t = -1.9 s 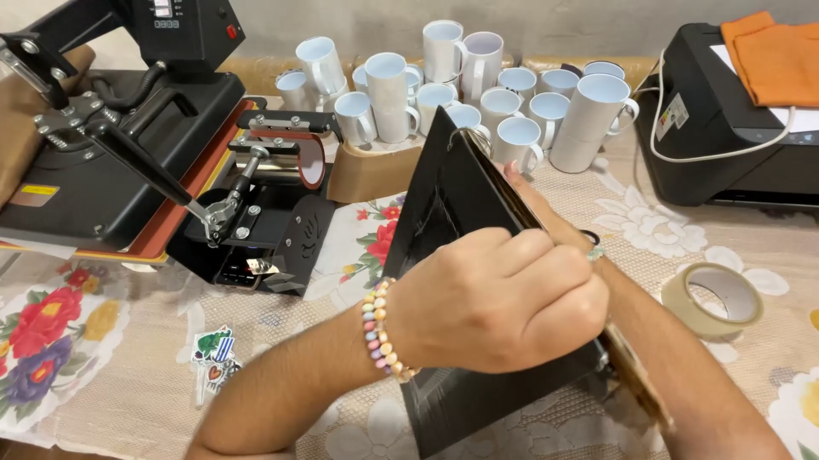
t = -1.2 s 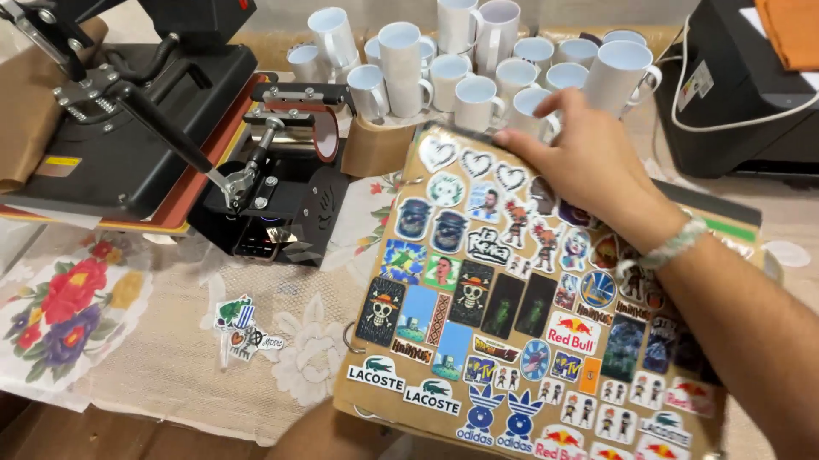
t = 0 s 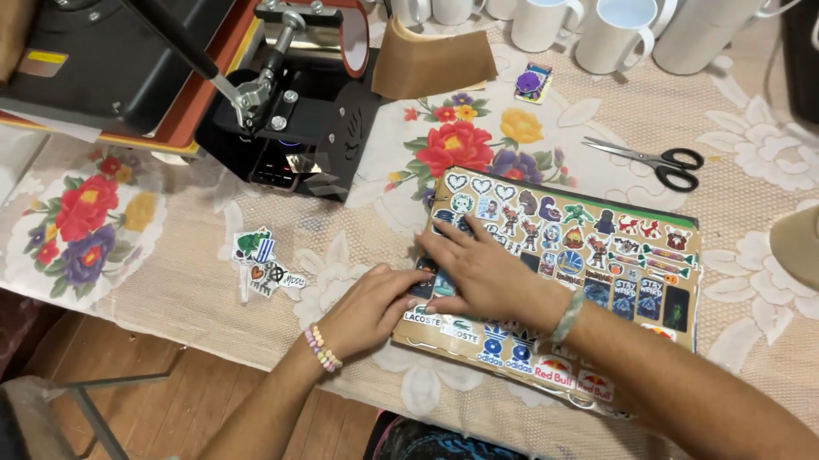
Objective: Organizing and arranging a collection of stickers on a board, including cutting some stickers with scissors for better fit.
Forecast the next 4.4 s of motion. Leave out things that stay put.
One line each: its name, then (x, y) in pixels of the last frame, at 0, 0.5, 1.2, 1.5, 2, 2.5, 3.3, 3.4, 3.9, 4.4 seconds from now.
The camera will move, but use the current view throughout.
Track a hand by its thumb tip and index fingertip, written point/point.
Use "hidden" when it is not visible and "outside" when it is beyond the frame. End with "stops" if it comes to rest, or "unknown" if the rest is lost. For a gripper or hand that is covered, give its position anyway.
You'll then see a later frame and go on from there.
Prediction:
sticker-covered ring binder: (550, 289) (548, 281) (548, 271) (551, 273) (561, 286) (560, 289) (557, 275) (554, 277) (562, 281) (550, 281)
left hand: (410, 302)/(425, 279) (399, 288)/(408, 285) (404, 290)/(408, 284) (403, 275)/(414, 275) (412, 292)/(420, 283) (445, 189)/(455, 181) (437, 177)/(439, 165) (444, 188)/(436, 169) (436, 193)/(445, 174) (425, 189)/(426, 184)
right hand: (422, 315)/(418, 234) (411, 321)/(402, 241) (446, 263)/(448, 184) (502, 196)/(531, 142) (516, 218)/(541, 160) (465, 191)/(460, 135) (669, 246)/(716, 189) (698, 242)/(738, 201) (708, 264)/(758, 216) (689, 256)/(729, 214)

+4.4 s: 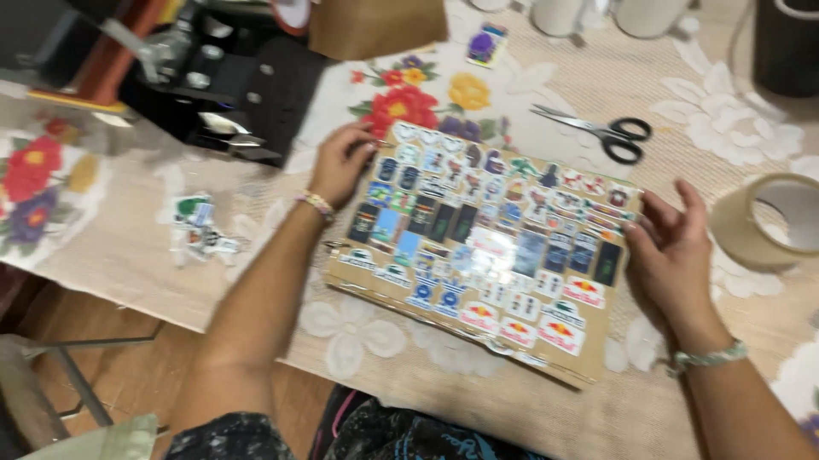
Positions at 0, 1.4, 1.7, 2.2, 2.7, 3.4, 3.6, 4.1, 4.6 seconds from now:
green and blue striped flag sticker: (195, 208) (249, 182) (338, 190) (269, 195) (265, 209) stops
black and white One Piece sticker: (211, 243) (277, 231) (372, 219) (391, 224) (406, 214) (272, 180) stops
white Modo lettering sticker: (230, 245) (304, 239) (347, 228) (425, 207) (437, 220) (300, 177) stops
small clear plastic sleeve: (183, 245) (247, 237) (358, 228) (386, 269) (425, 255) (487, 251) (498, 234) (509, 238) (510, 236)
orange heart sticker: hidden (259, 223) hidden hidden hidden hidden hidden hidden (483, 223)
left hand: (372, 146)/(374, 141) (249, 188)/(240, 157) (334, 192)/(311, 182) (274, 202)/(256, 177) (403, 239)/(401, 191) (377, 201)/(378, 190) (469, 201)/(503, 259) (493, 241)/(502, 237) (476, 220)/(486, 234)
right hand: (629, 228)/(675, 185) (609, 210)/(657, 174) (363, 249)/(399, 149) (364, 315)/(397, 208) (443, 271)/(468, 189) (530, 259)/(549, 195) (528, 255)/(570, 181) (520, 273)/(577, 190) (547, 255)/(598, 204)

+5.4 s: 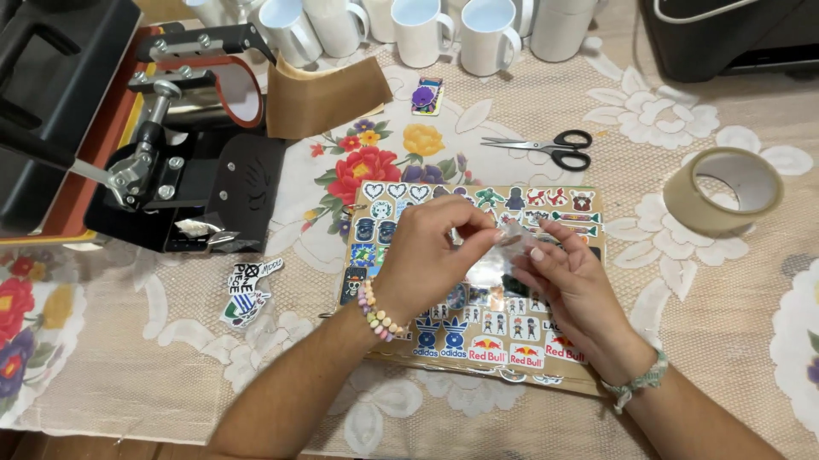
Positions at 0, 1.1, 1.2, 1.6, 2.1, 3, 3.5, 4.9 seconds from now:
small clear plastic sleeve: (509, 243) (306, 252) (322, 261) stops
orange heart sticker: (512, 239) (639, 232) hidden hidden hidden hidden (650, 242) (635, 236)
left hand: (497, 229)/(495, 232) (275, 235)/(276, 231) (280, 249)/(268, 226) (485, 383)/(487, 322) (480, 378)/(483, 348) (182, 282)/(169, 281) (452, 338)/(445, 336) (346, 344)/(331, 351)
right hand: (536, 253)/(542, 225) (642, 223)/(648, 197) (638, 225)/(650, 203) (640, 226)/(662, 200) (646, 226)/(668, 200) (648, 224)/(675, 201) (657, 220)/(675, 204) (632, 243)/(649, 196)

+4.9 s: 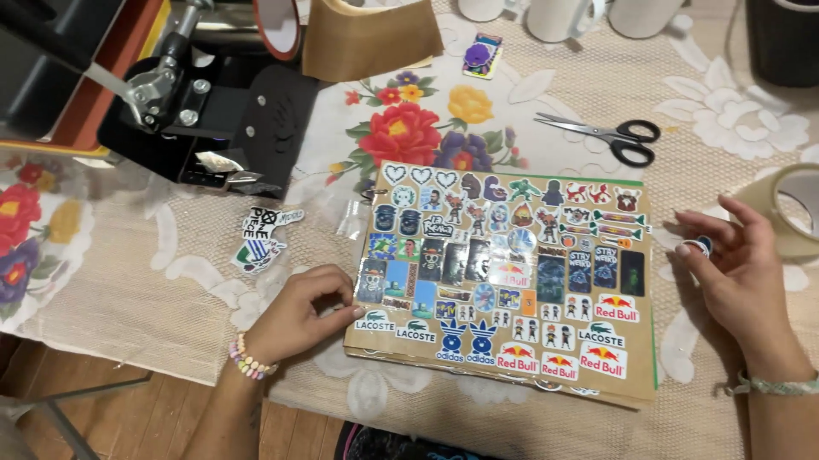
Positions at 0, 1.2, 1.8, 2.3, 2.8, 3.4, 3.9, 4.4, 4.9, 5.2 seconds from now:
orange heart sticker: (697, 247) hidden (696, 248) (698, 247) (691, 248) (673, 252) stops
blue-green hearts strip sticker: (705, 243) hidden (708, 242) (709, 243) (702, 243) (684, 243) stops
strip of clear tape: hidden (230, 163) (228, 168) (246, 189) (321, 272) (473, 299) (475, 280) (496, 273) (498, 264) (507, 267)
left hand: (363, 309)/(347, 313) (194, 166)/(207, 160) (231, 208)/(224, 176) (244, 202)/(241, 198) (314, 277)/(317, 269) (454, 299)/(449, 296) (493, 295)/(490, 272) (489, 275)/(482, 271) (484, 281)/(482, 273) (489, 284)/(483, 281)
right hand: (684, 252)/(718, 205) (691, 251)/(700, 241) (694, 255)/(711, 230) (717, 236)/(709, 230) (665, 238)/(662, 233) (504, 308)/(542, 227) (528, 299)/(569, 224) (535, 278)/(565, 215) (628, 156)/(619, 98) (633, 156)/(609, 94)

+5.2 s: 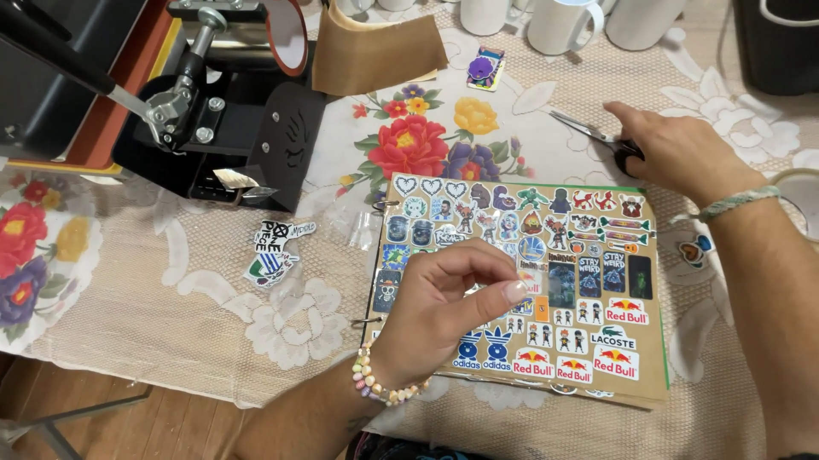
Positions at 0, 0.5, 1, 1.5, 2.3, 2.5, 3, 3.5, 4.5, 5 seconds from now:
black-handled scissors: (607, 139) (647, 112) (633, 343) (613, 319) (613, 318) (611, 316) (612, 305) (590, 301) (585, 317) (563, 333)
strip of clear tape: (537, 275) (588, 265) (615, 248) (613, 258) (620, 254) (619, 253) (587, 253) (518, 240) (524, 234) (550, 261)
left hand: (521, 291)/(514, 289) (570, 281)/(566, 276) (584, 263)/(588, 260) (580, 266)/(588, 255) (586, 267)/(595, 258) (587, 265)/(593, 253) (575, 268)/(576, 252) (518, 251)/(494, 136) (512, 245)/(457, 146) (530, 268)/(468, 156)
right hand: (637, 163)/(612, 105) (649, 148)/(669, 74) (605, 424)/(672, 273) (567, 378)/(657, 270) (566, 369)/(654, 272) (568, 365)/(657, 269) (575, 346)/(677, 263) (624, 325)/(682, 292) (553, 359)/(636, 249) (518, 389)/(611, 281)

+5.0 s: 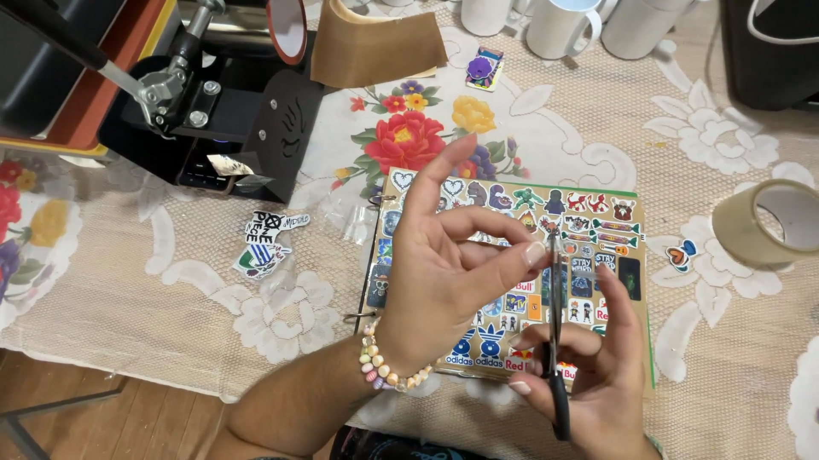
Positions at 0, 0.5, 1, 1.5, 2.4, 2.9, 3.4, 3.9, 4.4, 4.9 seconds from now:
black-handled scissors: (557, 326) (561, 325) (559, 319) (566, 312) (628, 126) stops
orange heart sticker: (677, 257) (677, 257) (677, 257) (677, 257) (677, 257) (685, 250) (682, 248) (706, 262) (711, 261) (567, 303)
strip of clear tape: (553, 249) (556, 251) (546, 251) (504, 243) (465, 255) (431, 238) (426, 237) (427, 238) (430, 241) (553, 322)
left hand: (535, 255)/(473, 145) (537, 255)/(473, 146) (533, 255)/(474, 149) (506, 250)/(445, 118) (459, 256)/(386, 163) (426, 242)/(362, 174) (420, 241)/(359, 174) (421, 241)/(357, 174) (424, 242)/(358, 174) (524, 347)/(488, 226)
right hand: (511, 380)/(605, 275) (514, 375)/(607, 275) (516, 368)/(622, 275) (597, 337)/(642, 296) (629, 156)/(676, 77) (674, 286)/(710, 228) (677, 269)/(708, 217) (704, 268)/(740, 222) (706, 261)/(781, 229) (581, 310)/(619, 237)

